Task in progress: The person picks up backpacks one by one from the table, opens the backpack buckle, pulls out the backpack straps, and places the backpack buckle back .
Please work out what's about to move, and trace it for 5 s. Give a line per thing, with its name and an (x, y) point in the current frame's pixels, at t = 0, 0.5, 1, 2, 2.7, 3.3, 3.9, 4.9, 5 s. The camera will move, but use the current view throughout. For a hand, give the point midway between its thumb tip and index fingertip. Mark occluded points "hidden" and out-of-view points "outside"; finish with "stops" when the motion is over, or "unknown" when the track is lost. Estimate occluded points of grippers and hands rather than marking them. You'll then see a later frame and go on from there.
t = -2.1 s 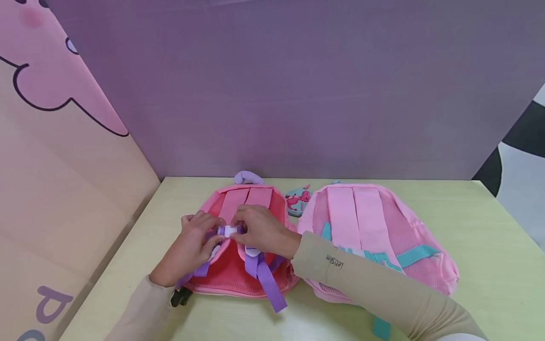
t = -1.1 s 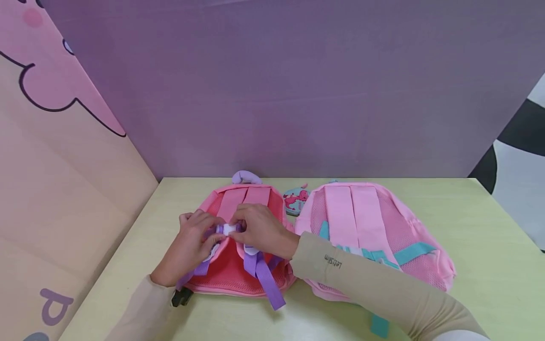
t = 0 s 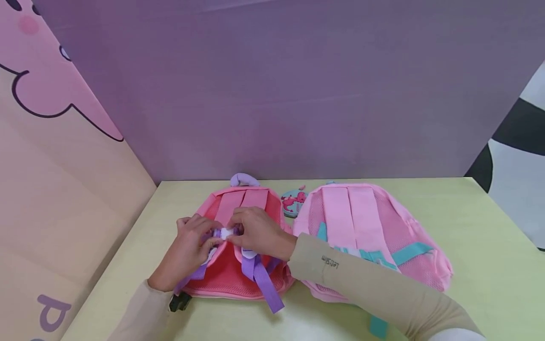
purple backpack chest strap with lilac buckle: (226, 233) (226, 232) (226, 231) (225, 232) (226, 233) (227, 234) (223, 236) (213, 236) (214, 235)
right hand: (239, 233) (240, 233) (238, 232) (238, 230) (239, 231) (241, 233) (242, 234) (252, 256) (250, 254)

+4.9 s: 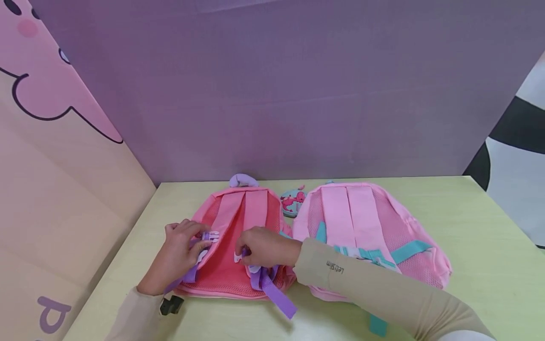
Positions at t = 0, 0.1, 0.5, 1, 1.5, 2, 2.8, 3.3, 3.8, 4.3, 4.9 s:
purple backpack chest strap with lilac buckle: (213, 236) (214, 236) (221, 233) (222, 232) (221, 232) (221, 233) (223, 237) stops
right hand: (251, 256) (250, 254) (240, 236) (238, 234) (238, 233) (238, 233) (238, 236) stops

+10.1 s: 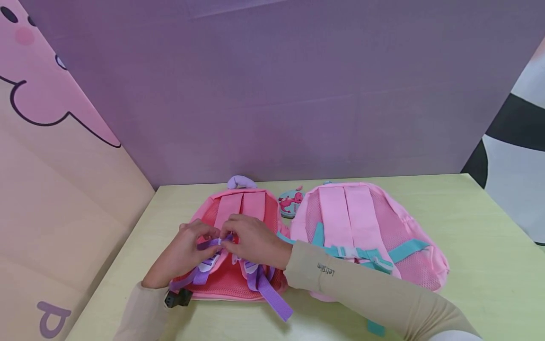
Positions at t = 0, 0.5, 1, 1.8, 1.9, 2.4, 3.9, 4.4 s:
right hand: (234, 242) (235, 241) (240, 238) (244, 237) (243, 239) (237, 242) (238, 241) (241, 239)

